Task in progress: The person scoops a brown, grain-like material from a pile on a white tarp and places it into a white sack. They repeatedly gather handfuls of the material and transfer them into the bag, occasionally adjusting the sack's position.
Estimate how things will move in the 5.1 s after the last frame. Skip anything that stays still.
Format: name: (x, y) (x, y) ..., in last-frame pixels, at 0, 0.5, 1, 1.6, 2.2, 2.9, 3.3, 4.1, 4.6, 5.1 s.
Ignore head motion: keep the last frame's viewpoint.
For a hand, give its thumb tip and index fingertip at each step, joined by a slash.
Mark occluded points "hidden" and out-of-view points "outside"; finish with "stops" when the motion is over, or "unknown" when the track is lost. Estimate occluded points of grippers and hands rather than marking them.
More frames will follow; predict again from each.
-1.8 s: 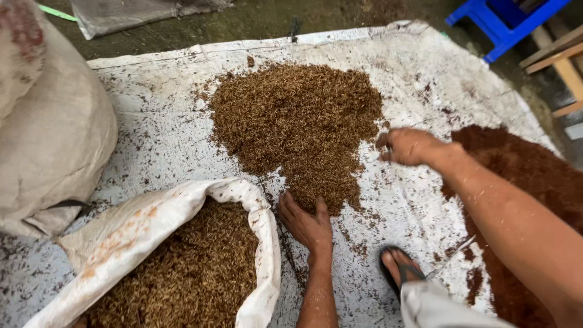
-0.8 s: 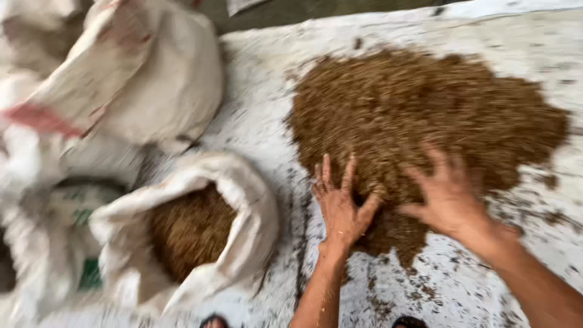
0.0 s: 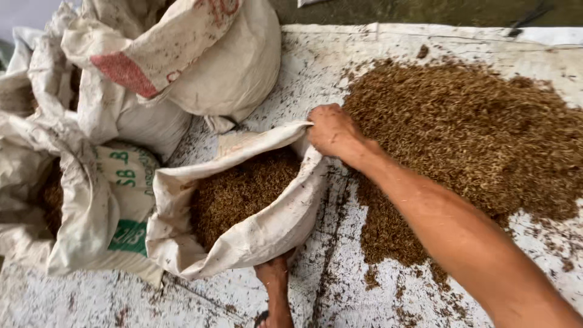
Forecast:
small white woven sack: (239, 200) (310, 151) (314, 145) (301, 146) stops
pile of brown grain husks: (460, 146) (460, 146) (460, 146) (479, 154) (476, 149) (489, 155) (472, 170) (477, 173) (471, 167) (449, 159)
left hand: (289, 245)/(261, 243) (290, 221)/(281, 208) (344, 221)/(361, 216) (444, 182)/(383, 183) (439, 125)/(424, 121) (538, 131)/(492, 117) (361, 97)/(335, 83) (299, 121)/(277, 117) (543, 122)/(495, 92) (499, 135)/(471, 123)
right hand: (322, 139)/(316, 144) (399, 112)/(406, 95) (384, 215)/(383, 221) (439, 132)/(458, 106) (498, 176)/(547, 144) (487, 159)/(545, 140) (342, 148)/(393, 110) (314, 147)/(318, 111) outside (488, 135)/(508, 146)

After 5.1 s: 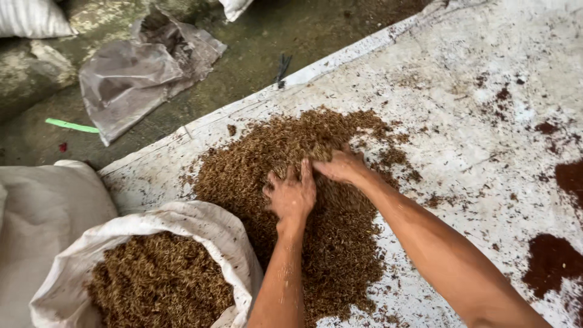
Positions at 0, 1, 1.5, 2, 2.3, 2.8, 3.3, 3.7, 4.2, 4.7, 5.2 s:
pile of brown grain husks: (301, 200) (301, 214) (292, 221) (292, 221) (292, 221) (302, 200) (296, 196) (295, 212) stops
left hand: (309, 173)/(291, 169) (285, 174)/(279, 178) (83, 296)/(72, 272) (165, 299)/(135, 294) outside/(271, 318) (293, 273)/(273, 282) (300, 228)/(297, 237) (291, 237)/(294, 232) (76, 282)/(90, 248) outside/(162, 293) outside/(282, 319)
right hand: (306, 173)/(331, 163) (299, 173)/(335, 163) outside/(133, 269) outside/(143, 317) (292, 211)/(297, 190) (350, 194)/(378, 176) (311, 232)/(336, 223) (300, 228)/(345, 209) outside/(87, 268) (200, 307)/(152, 296) (363, 265)/(351, 234)

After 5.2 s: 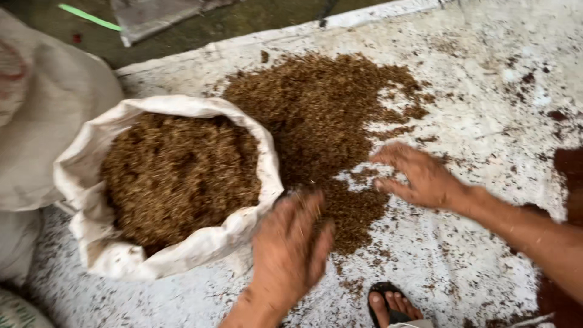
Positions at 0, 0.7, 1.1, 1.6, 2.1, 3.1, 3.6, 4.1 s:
pile of brown grain husks: (319, 128) (320, 114) (313, 120) (328, 111) (326, 109) (315, 107) (309, 115) (315, 119)
left hand: (329, 232)/(316, 198) (353, 217)/(309, 189) (341, 262)/(299, 234) (363, 179)/(310, 179) (337, 181)/(304, 181) (337, 180)/(306, 178) (338, 176)/(307, 177) (338, 169)/(307, 174)
right hand: (379, 187)/(370, 163) (374, 193)/(379, 159) (346, 210)/(323, 203) (402, 157)/(406, 136) (438, 117)/(436, 108) (353, 123)/(343, 116) (327, 58)/(319, 66) (367, 40)/(363, 44)

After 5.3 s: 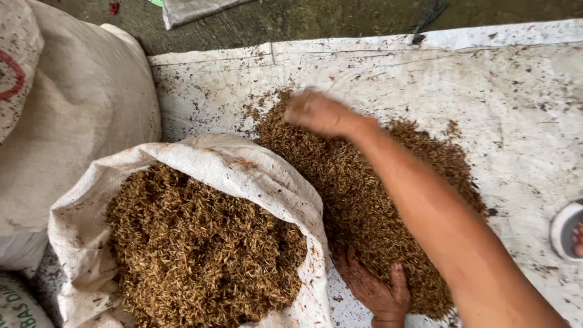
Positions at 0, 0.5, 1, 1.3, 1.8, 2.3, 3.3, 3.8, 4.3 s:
pile of brown grain husks: (378, 200) (378, 209) (375, 217) (381, 221) (384, 217) (381, 224) (382, 232) (385, 231) (386, 229)
left hand: (395, 253)/(346, 239) (373, 284)/(338, 259) (366, 277)/(332, 257) (366, 275)/(331, 258) (362, 277)/(331, 260) (356, 280)/(325, 260) (356, 277)/(319, 256) (360, 271)/(325, 261) (361, 271)/(325, 258)
right hand: (288, 115)/(298, 117) (362, 253)/(350, 216) (335, 121)/(345, 107) (338, 197)/(347, 186) (461, 129)/(439, 119) (369, 231)/(356, 206) (476, 247)/(471, 203) (462, 240)/(465, 200) (453, 232)/(459, 198)

